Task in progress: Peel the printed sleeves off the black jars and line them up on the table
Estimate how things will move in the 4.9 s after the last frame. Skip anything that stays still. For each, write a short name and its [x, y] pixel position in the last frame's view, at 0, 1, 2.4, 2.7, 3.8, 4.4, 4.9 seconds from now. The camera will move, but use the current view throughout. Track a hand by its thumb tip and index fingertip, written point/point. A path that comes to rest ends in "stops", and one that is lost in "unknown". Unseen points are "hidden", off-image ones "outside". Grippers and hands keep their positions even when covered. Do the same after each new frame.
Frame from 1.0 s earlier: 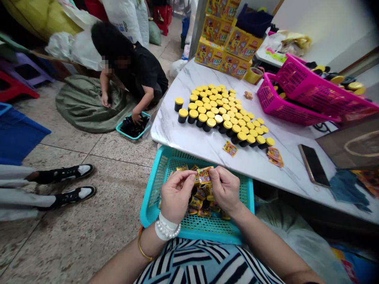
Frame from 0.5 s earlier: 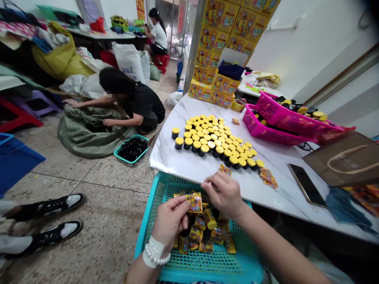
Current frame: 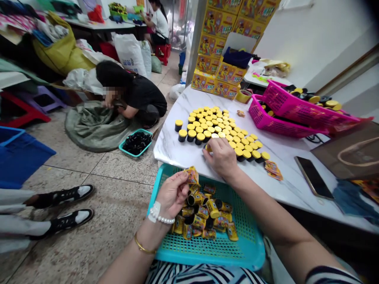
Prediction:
black jar with yellow lid: [209, 148] [207, 172] [202, 199] [199, 198] [205, 200] [204, 201] [204, 198]
yellow printed sleeve: [191, 176] [197, 174] [199, 199] [196, 198] [201, 197] [200, 196] [200, 192]
left hand: [190, 174]/[189, 176] [194, 172]/[194, 174] [207, 201]/[206, 194] [204, 197]/[202, 196] [207, 192]/[205, 200] [207, 195]/[204, 200] [206, 190]/[203, 201]
right hand: [206, 150]/[208, 149] [207, 172]/[208, 166] [205, 207]/[203, 197] [207, 205]/[204, 196] [211, 199]/[211, 194] [208, 205]/[205, 198] [208, 201]/[206, 193]

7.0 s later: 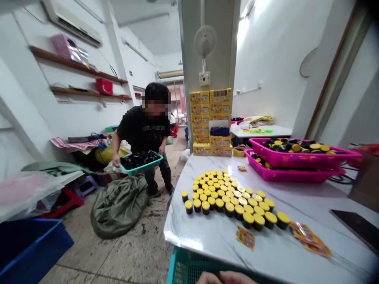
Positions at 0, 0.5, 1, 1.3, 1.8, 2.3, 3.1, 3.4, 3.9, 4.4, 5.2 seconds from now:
black jar with yellow lid: hidden hidden outside [225, 220] [226, 223] [242, 247] hidden hidden hidden hidden hidden
yellow printed sleeve: hidden hidden outside [226, 263] [226, 226] [242, 253] hidden hidden hidden hidden hidden
yellow printed sleeve: [246, 237] [246, 237] [246, 237] [246, 237] [246, 237] [246, 237] [261, 240] [263, 241] [248, 258] [244, 270] [231, 283]
black jar with yellow lid: [258, 222] [258, 222] [258, 222] [258, 222] [248, 218] [250, 218] stops

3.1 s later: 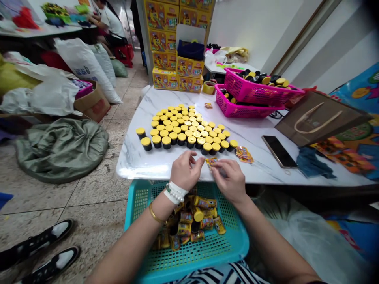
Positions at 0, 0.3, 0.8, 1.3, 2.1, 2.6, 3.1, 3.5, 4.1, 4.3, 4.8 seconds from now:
yellow printed sleeve: [211, 163] [213, 163] [199, 177] [195, 186] [183, 196] [180, 202] [177, 189] [180, 187] [182, 188] [181, 189] [175, 197]
black jar with yellow lid: [207, 149] [207, 149] [207, 149] [207, 149] [207, 149] [207, 149] [203, 159] [191, 180] [191, 184] [190, 187] [186, 198]
left hand: [204, 160]/[199, 158] [207, 172]/[206, 172] [200, 184]/[197, 183] [180, 190]/[181, 194] [177, 197]/[177, 198] [178, 198]/[174, 203] [173, 190]/[175, 192] [176, 188]/[178, 188] [178, 188]/[180, 187] [177, 188]/[179, 189] [182, 206]/[180, 194]
right hand: [213, 170]/[211, 169] [213, 166]/[212, 159] [203, 179]/[204, 180] [193, 180]/[196, 193] [183, 196]/[182, 198] [196, 167]/[198, 164] [200, 164]/[201, 155] [192, 185]/[193, 174] [191, 183]/[194, 179] [188, 192]/[192, 183] [186, 209]/[187, 194]

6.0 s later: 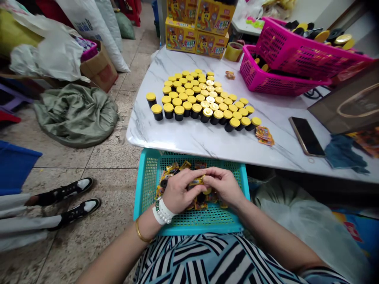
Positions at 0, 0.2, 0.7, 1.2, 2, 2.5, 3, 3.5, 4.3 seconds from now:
yellow printed sleeve: [195, 182] [195, 177] [195, 178] [212, 163] hidden hidden hidden hidden hidden
black jar with yellow lid: [198, 182] [197, 177] [197, 181] [215, 165] hidden hidden hidden hidden hidden
yellow printed sleeve: hidden hidden hidden hidden [259, 132] [211, 163] [196, 175] [194, 177] [190, 182]
left hand: [203, 186]/[205, 171] [195, 173]/[195, 174] [198, 179]/[199, 186] [200, 173]/[201, 174] [207, 175]/[205, 176] [217, 176]/[211, 171] [193, 170]/[190, 170] [195, 188]/[196, 189] [188, 184]/[186, 185]
right hand: [201, 180]/[199, 173] [203, 184]/[200, 168] [204, 185]/[203, 180] [222, 174]/[221, 159] [265, 129]/[264, 130] [223, 168]/[220, 166] [206, 172]/[207, 176] [194, 167]/[189, 162] [201, 174]/[193, 166]

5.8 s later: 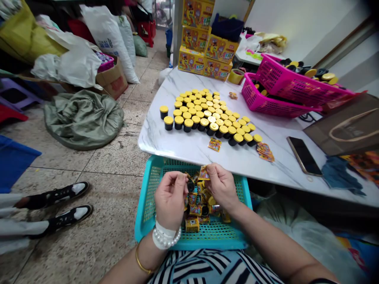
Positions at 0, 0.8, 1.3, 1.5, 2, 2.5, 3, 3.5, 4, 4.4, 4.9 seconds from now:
black jar with yellow lid: [237, 140] [237, 140] [237, 140] [237, 140] [235, 143] [214, 167] [209, 173] [207, 176] [202, 185] [202, 182] [203, 186]
yellow printed sleeve: [204, 173] [195, 178] [188, 179] [191, 181] [197, 171] [200, 170] [196, 174] [200, 176] [198, 182] [199, 182] [202, 186]
left hand: [185, 174]/[187, 178] [187, 184]/[183, 176] [190, 184]/[190, 182] [194, 183]/[191, 189] [193, 172]/[192, 173] [199, 171]/[199, 170] [195, 170]/[194, 174] [192, 173]/[193, 173] [209, 184]/[208, 179] [202, 180]/[202, 178] [204, 180]/[202, 185]
right hand: [206, 166]/[209, 179] [200, 174]/[204, 189] [195, 181]/[195, 187] [218, 156]/[217, 158] [232, 145]/[233, 140] [220, 166]/[217, 162] [211, 175]/[213, 169] [207, 184]/[211, 172] [204, 194]/[204, 180] [207, 188]/[205, 174] [207, 183]/[203, 183]

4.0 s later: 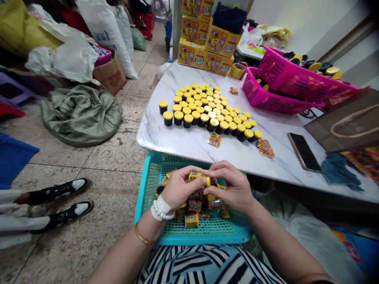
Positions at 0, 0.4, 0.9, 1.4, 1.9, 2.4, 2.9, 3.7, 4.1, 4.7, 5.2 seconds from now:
black jar with yellow lid: [202, 181] [202, 178] [203, 182] [200, 191] [199, 193] [199, 190] hidden hidden hidden hidden hidden
yellow printed sleeve: [198, 178] [199, 178] [201, 182] [198, 188] [196, 188] [195, 185] hidden hidden hidden hidden hidden
black jar with yellow lid: [248, 135] [248, 135] [248, 135] [248, 135] [248, 135] [248, 135] [248, 135] [238, 143] stops
left hand: [209, 180]/[207, 175] [202, 176]/[201, 174] [203, 176]/[201, 181] [199, 180]/[198, 189] [199, 184]/[199, 192] [201, 182]/[200, 195] [206, 180]/[198, 175] [216, 140]/[213, 138] stops
right hand: [203, 190]/[204, 176] [207, 184]/[205, 170] [207, 179]/[203, 179] [204, 193]/[203, 185] [202, 196]/[200, 189] [203, 192]/[200, 188] [234, 163]/[232, 159] [239, 146]/[242, 142] [245, 151]/[247, 148] [241, 183]/[240, 183] [241, 186]/[237, 186]

